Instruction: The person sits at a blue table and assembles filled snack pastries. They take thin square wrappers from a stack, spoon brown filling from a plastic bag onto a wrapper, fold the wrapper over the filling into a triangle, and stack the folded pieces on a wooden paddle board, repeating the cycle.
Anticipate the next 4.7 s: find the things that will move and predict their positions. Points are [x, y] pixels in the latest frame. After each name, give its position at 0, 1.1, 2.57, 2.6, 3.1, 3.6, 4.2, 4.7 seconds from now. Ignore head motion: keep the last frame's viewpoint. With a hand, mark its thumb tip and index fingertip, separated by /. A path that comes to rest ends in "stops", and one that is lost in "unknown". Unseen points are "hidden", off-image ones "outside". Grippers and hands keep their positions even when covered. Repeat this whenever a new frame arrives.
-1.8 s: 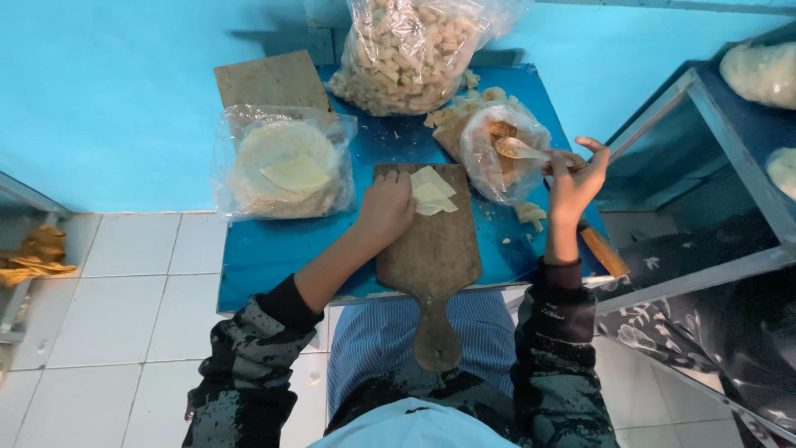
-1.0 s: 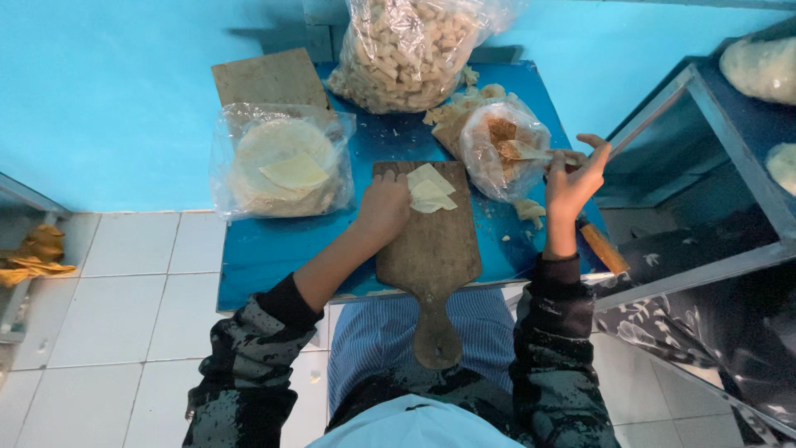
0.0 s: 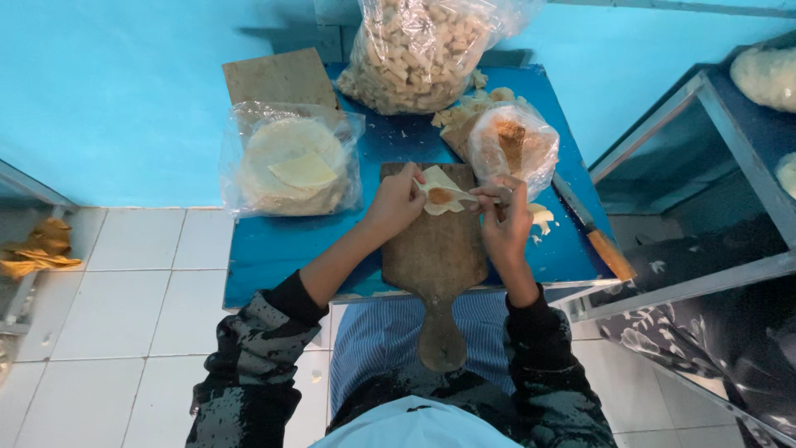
small white plastic spoon: [458, 194] [577, 170] stops
thin pale pastry wrapper: [440, 187] [472, 200] [484, 192] [482, 195] [482, 177] [469, 180] [471, 186] [464, 193]
left hand: [424, 193]/[421, 180] [457, 206]/[461, 197] [474, 212]/[471, 202] [473, 212]/[471, 201] [468, 200]/[469, 189] [461, 202]/[458, 200] [459, 210]/[462, 205] [456, 203]/[458, 196]
right hand: [484, 195]/[498, 181] [574, 192]/[595, 173] [485, 214]/[499, 180] [483, 213]/[496, 180] [482, 206]/[496, 168] [477, 212]/[484, 178] [472, 211]/[481, 178] [473, 205]/[474, 177]

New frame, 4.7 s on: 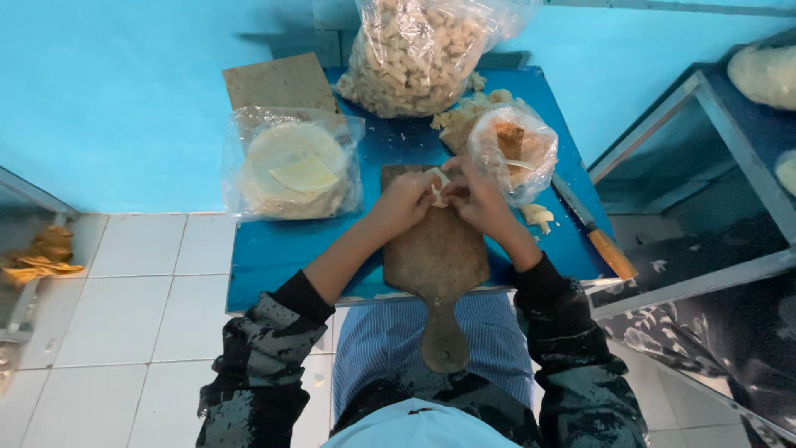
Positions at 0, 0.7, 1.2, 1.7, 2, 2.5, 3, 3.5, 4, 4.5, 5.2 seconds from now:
small white plastic spoon: [520, 164] [520, 164] [520, 164] [520, 164] [520, 164] [520, 164] [520, 164] [520, 164] [520, 164] [498, 155] [499, 149]
thin pale pastry wrapper: [438, 185] [443, 186] [437, 190] [441, 189] [441, 193] [435, 188] [443, 174] [506, 118] hidden hidden hidden
left hand: [431, 197]/[434, 189] [438, 204]/[440, 200] [427, 197]/[430, 197] [436, 200]/[433, 197] [432, 204]/[435, 200] [430, 192]/[430, 190] [441, 182]/[438, 159] [448, 176]/[440, 153] [438, 183]/[421, 171] [420, 183]/[410, 171] [404, 176]/[399, 173]
right hand: [448, 198]/[448, 168] [448, 203]/[452, 175] [449, 198]/[445, 169] [445, 202]/[442, 176] [448, 205]/[445, 181] [440, 196]/[438, 179] [446, 178]/[465, 151] [505, 121]/[536, 104] [526, 89]/[545, 60] [508, 154]/[516, 135] [536, 142]/[550, 127]

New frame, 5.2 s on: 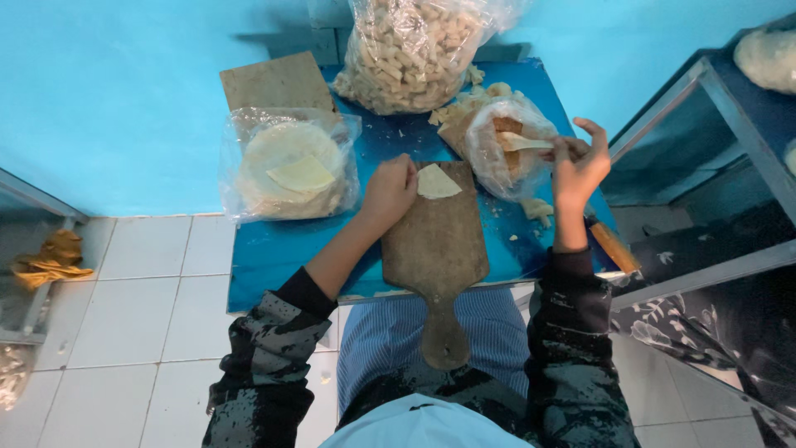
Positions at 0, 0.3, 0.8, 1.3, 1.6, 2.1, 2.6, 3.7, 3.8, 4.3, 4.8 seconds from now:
small white plastic spoon: [524, 143] [527, 141] [528, 143] [529, 145] [530, 145] [463, 178] [456, 177] [526, 166] stops
thin pale pastry wrapper: [437, 183] [435, 182] [442, 183] [443, 183] [446, 181] [447, 179] [445, 179] [465, 179] [466, 178] [469, 173] [473, 170]
left hand: [416, 174]/[411, 171] [413, 178]/[410, 168] [416, 179]/[413, 169] [421, 178]/[417, 166] [425, 174]/[422, 163] [426, 172]/[425, 162] [427, 172]/[425, 162] [452, 184]/[452, 180] [454, 183]/[454, 180] [456, 180]/[459, 169] [457, 180]/[460, 175]
right hand: [559, 137]/[574, 120] [569, 137]/[585, 120] [562, 139]/[577, 120] [571, 140]/[591, 124] [574, 145]/[595, 132] [492, 182]/[498, 169] [491, 187]/[490, 183] [477, 187]/[479, 159] [479, 184]/[479, 157] [469, 183]/[474, 157] [467, 187]/[468, 159]

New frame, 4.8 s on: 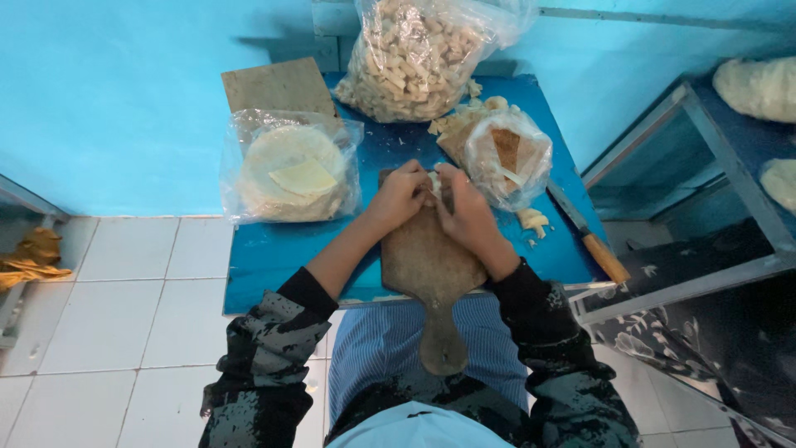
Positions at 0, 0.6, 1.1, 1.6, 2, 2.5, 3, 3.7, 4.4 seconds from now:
left hand: [429, 191]/[432, 185] [426, 197]/[425, 194] [418, 190]/[424, 187] [425, 183]/[427, 181] [426, 185]/[427, 181] [429, 195]/[429, 191] [427, 188]/[431, 187] [431, 182]/[431, 176] [430, 168]/[431, 161]
right hand: [440, 200]/[441, 167] [433, 193]/[439, 156] [434, 186]/[431, 152] [436, 187]/[428, 152] [432, 196]/[428, 164] [439, 190]/[441, 164] [438, 192]/[436, 166] [435, 189]/[430, 159] [442, 186]/[435, 153]

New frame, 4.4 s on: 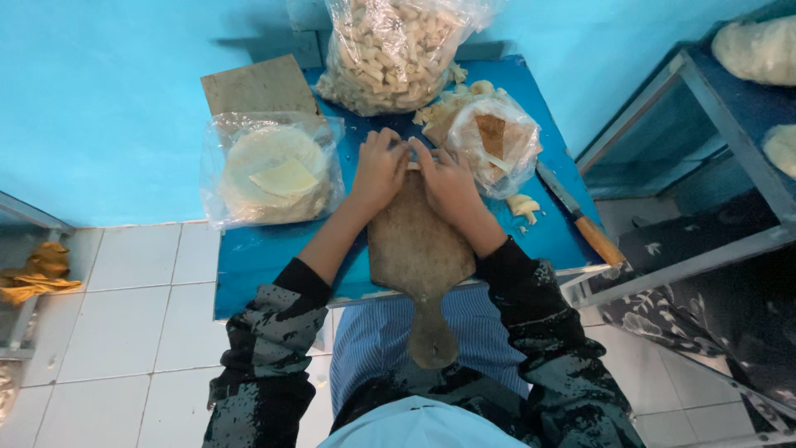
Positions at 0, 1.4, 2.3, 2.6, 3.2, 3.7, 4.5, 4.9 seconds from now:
small stack of wedge-shaped wrappers: [284, 177] hidden [373, 153] [397, 145] [400, 160] [407, 151] [374, 124] [360, 120]
thin pale pastry wrapper: hidden hidden hidden hidden hidden hidden [440, 138] [404, 190]
left hand: [411, 154]/[412, 146] [321, 132]/[304, 117] [370, 137]/[364, 124] [397, 159]/[395, 143] [400, 160]/[398, 155] [407, 160]/[402, 152] [349, 117]/[353, 112] [332, 113]/[337, 113]

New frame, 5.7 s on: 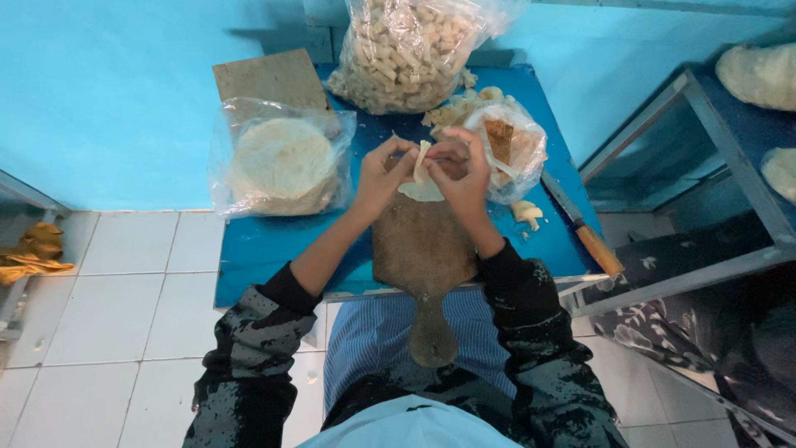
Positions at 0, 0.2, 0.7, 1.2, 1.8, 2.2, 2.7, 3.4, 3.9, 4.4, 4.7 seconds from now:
small stack of wedge-shaped wrappers: [422, 162] [423, 162] [403, 144] [367, 157] [386, 196] [394, 171] [399, 182] [403, 176] [420, 165] [421, 155] [380, 130]
thin pale pastry wrapper: hidden hidden [435, 145] [462, 143] [413, 170] [415, 185] [418, 187] [415, 193] stops
left hand: [419, 151]/[421, 149] [422, 157]/[421, 152] [394, 128]/[392, 125] [359, 108]/[391, 125] [412, 155]/[428, 152] [407, 179]/[409, 167] [405, 200]/[405, 179] [409, 142]/[406, 138] [410, 148]/[415, 145] [409, 144]/[406, 145] [353, 115]/[359, 114]
right hand: [424, 164]/[446, 131] [430, 162]/[450, 130] [457, 145]/[475, 123] [481, 141]/[501, 126] [430, 172]/[439, 137] [435, 185]/[436, 157] [439, 194]/[439, 170] [407, 182]/[412, 146] [430, 156]/[442, 126] [435, 153]/[454, 125] [480, 139]/[497, 123]

